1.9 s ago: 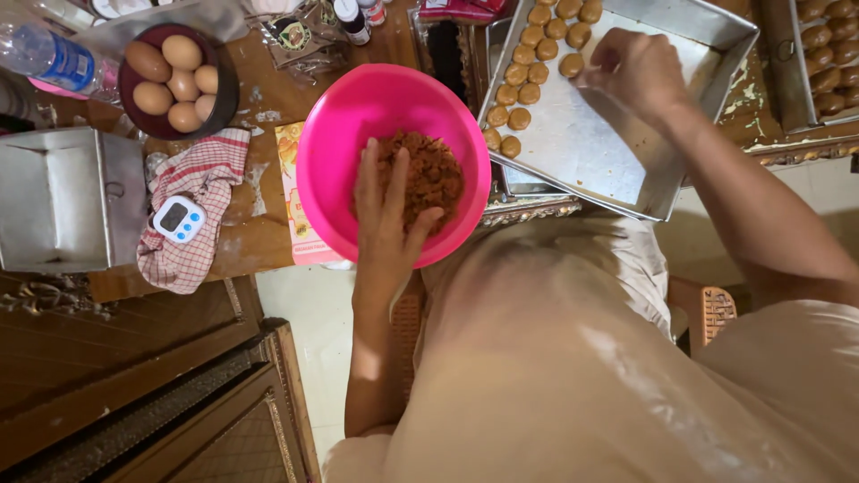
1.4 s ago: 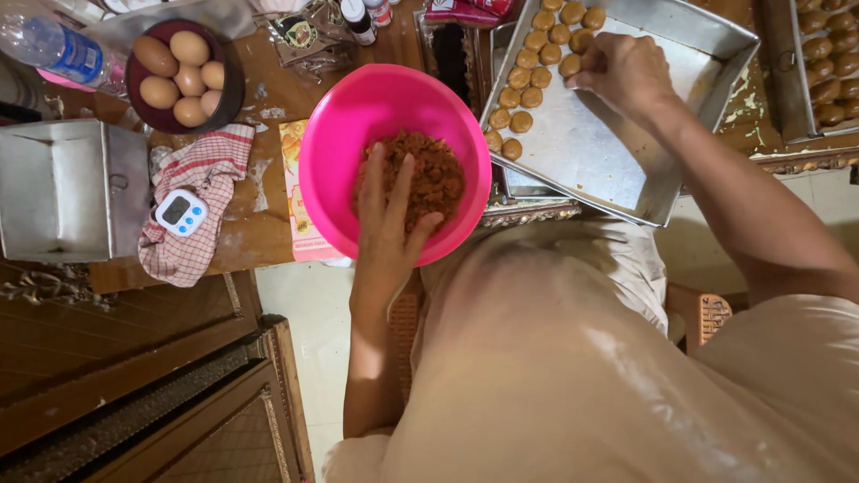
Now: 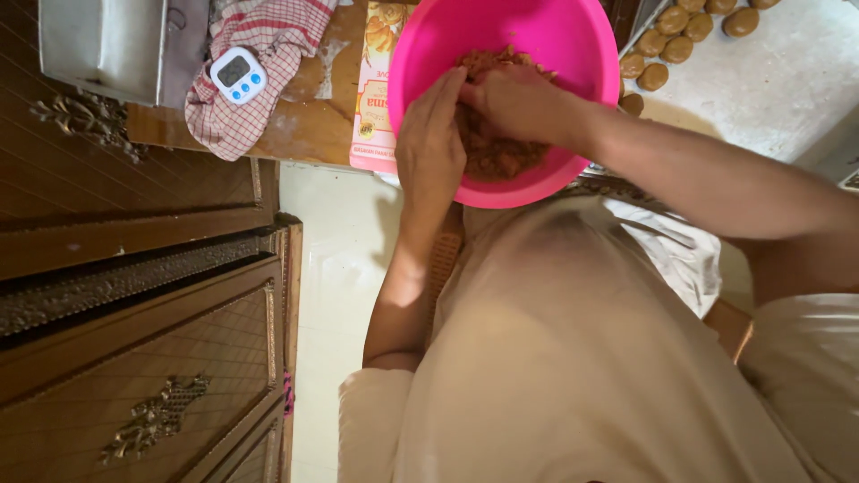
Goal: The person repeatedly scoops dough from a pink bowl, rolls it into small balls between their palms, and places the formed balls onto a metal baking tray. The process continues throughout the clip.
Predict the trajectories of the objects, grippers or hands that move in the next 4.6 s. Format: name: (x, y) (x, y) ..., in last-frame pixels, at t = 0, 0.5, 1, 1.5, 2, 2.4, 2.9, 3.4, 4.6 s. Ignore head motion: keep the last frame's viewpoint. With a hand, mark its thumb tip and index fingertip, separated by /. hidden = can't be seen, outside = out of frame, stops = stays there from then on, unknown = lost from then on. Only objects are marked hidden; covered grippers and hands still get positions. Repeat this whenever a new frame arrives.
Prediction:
small brown dough ball: hidden (495, 70) (526, 79) (524, 57) (523, 83) (513, 90) (512, 93) (529, 82) (517, 97)
left hand: (442, 121)/(458, 72) (452, 107)/(454, 68) (462, 108)/(461, 72) (524, 121)/(491, 64) (510, 116)/(502, 82) (504, 118)/(496, 94) (509, 119)/(494, 94) (471, 106)/(471, 88) (500, 113)/(517, 92)
right hand: (480, 109)/(465, 94) (495, 60)/(478, 64) (514, 48)/(508, 71) (526, 73)/(512, 56) (513, 101)/(514, 83) (516, 94)/(513, 86) (512, 95)/(510, 86) (534, 76)/(522, 55) (509, 106)/(512, 73)

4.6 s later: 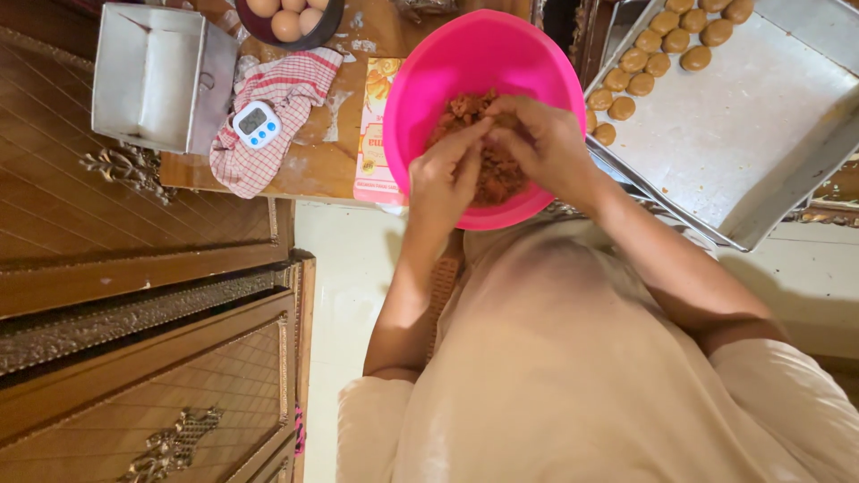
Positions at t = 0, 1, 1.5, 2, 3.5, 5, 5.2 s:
left hand: (479, 141)/(491, 122) (478, 135)/(478, 130) (448, 148)/(461, 124) (462, 127)/(452, 96) (424, 100)/(493, 74) (381, 91)/(470, 58) (386, 87)/(474, 46)
right hand: (489, 135)/(489, 108) (496, 138)/(490, 120) (505, 88)/(506, 116) (500, 102)/(491, 134) (463, 249)/(447, 138) (460, 240)/(461, 116) (458, 284)/(432, 163)

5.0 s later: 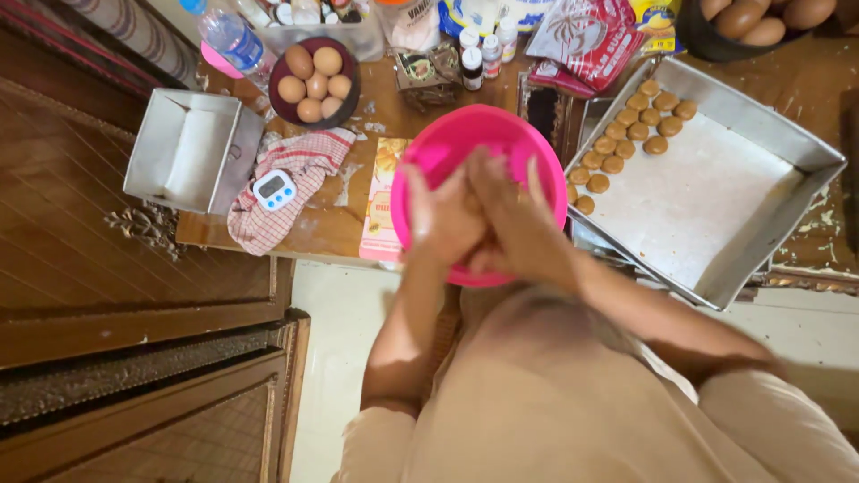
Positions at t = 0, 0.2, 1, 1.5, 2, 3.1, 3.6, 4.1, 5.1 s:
small brown dough ball: hidden hidden hidden hidden hidden (494, 174) (514, 184) (557, 174) (654, 171)
left hand: (392, 166)/(467, 141) (396, 163)/(471, 133) (383, 155)/(452, 115) (501, 168)/(521, 136) (436, 163)/(498, 136) (498, 190)/(477, 142) (507, 191)/(497, 152) (519, 210)/(498, 157) (486, 200)/(485, 170)
right hand: (459, 295)/(460, 188) (458, 335)/(436, 227) (460, 322)/(450, 219) (534, 177)/(523, 93) (433, 171)/(475, 96) (493, 168)/(489, 145) (509, 166)/(493, 169) (540, 166)/(531, 175) (646, 184)/(665, 183)

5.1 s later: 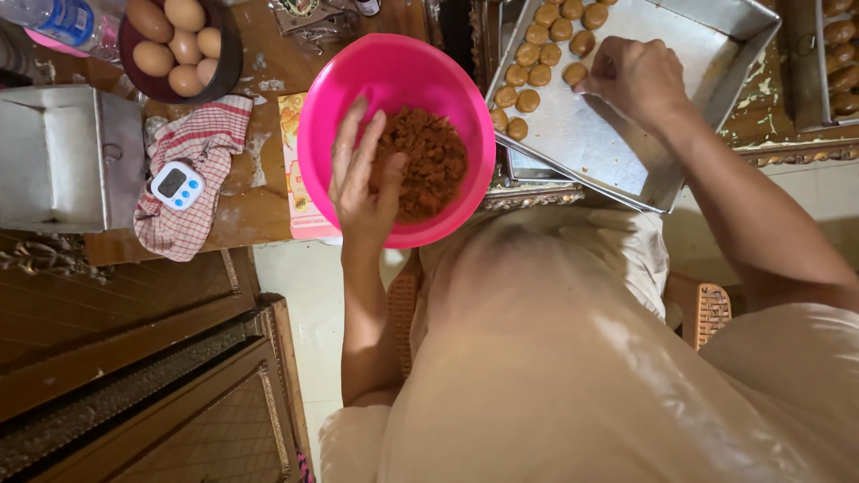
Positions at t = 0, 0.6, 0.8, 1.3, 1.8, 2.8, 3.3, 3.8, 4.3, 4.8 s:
small brown dough ball: hidden hidden hidden hidden hidden (394, 154) (371, 162) (373, 163) (375, 152) (373, 144)
left hand: (394, 149)/(379, 115) (391, 152)/(378, 117) (373, 152)/(356, 114) (338, 157)/(326, 133) (337, 163)/(331, 139) (411, 169)/(385, 135) (388, 172)/(360, 140) (387, 174)/(365, 138) (381, 168)/(347, 130) (393, 161)/(360, 129)
right hand: (577, 87)/(597, 82) (561, 83)/(587, 75) (556, 63)/(575, 63) (419, 156)/(415, 143) (369, 168)/(368, 162) (413, 150)/(402, 143) (424, 143)/(406, 104) (412, 125)/(413, 117) (400, 158)/(392, 140) (393, 152)/(392, 133)

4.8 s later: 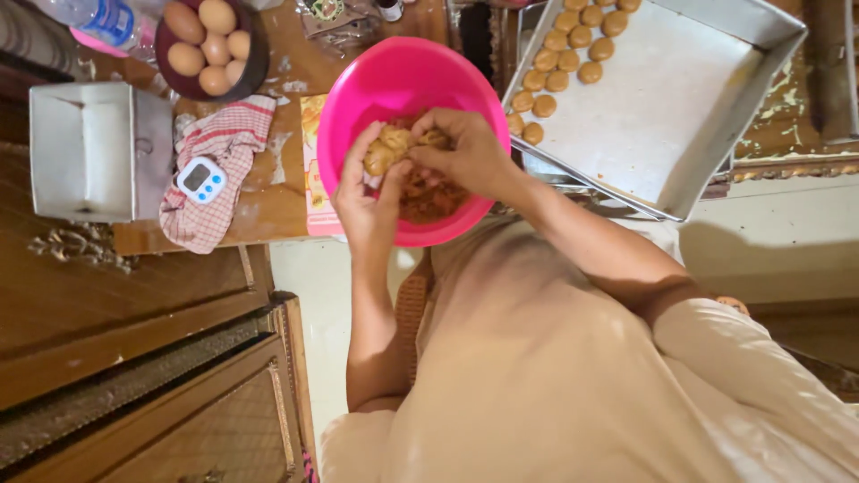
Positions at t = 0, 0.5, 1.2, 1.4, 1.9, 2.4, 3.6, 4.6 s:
small brown dough ball: (391, 148) (411, 147) (410, 157) (410, 159) (412, 161) (414, 162) (423, 166) (449, 124)
left hand: (409, 164)/(379, 132) (417, 177)/(383, 132) (422, 182)/(407, 148) (422, 183)/(406, 155) (418, 190)/(414, 155) (410, 170)/(406, 160) (419, 176)/(413, 169) (417, 179)/(413, 161)
right hand: (410, 156)/(410, 137) (426, 132)/(419, 134) (421, 148)/(407, 150) (418, 164)/(392, 144) (412, 177)/(399, 149) (414, 184)/(407, 165) (421, 170)/(412, 160) (458, 102)/(429, 87)

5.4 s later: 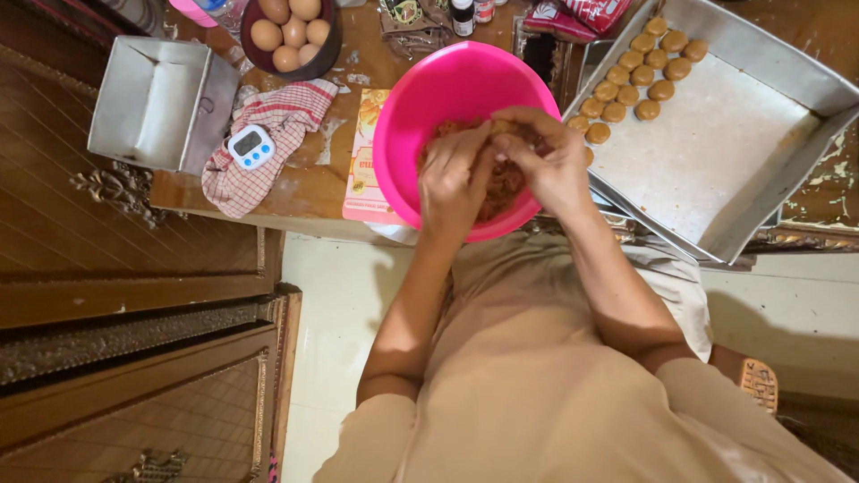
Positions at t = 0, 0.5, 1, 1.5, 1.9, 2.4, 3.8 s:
left hand: (492, 145)/(489, 125) (472, 142)/(471, 140) (463, 154)/(447, 142) (419, 124)/(436, 100) (403, 114)/(466, 100) (387, 105)/(463, 88) (423, 112)/(496, 96)
right hand: (497, 139)/(496, 112) (514, 122)/(513, 109) (499, 141)/(484, 130) (506, 130)/(480, 151) (448, 191)/(458, 109) (442, 282)/(419, 165) (435, 259)/(431, 149)

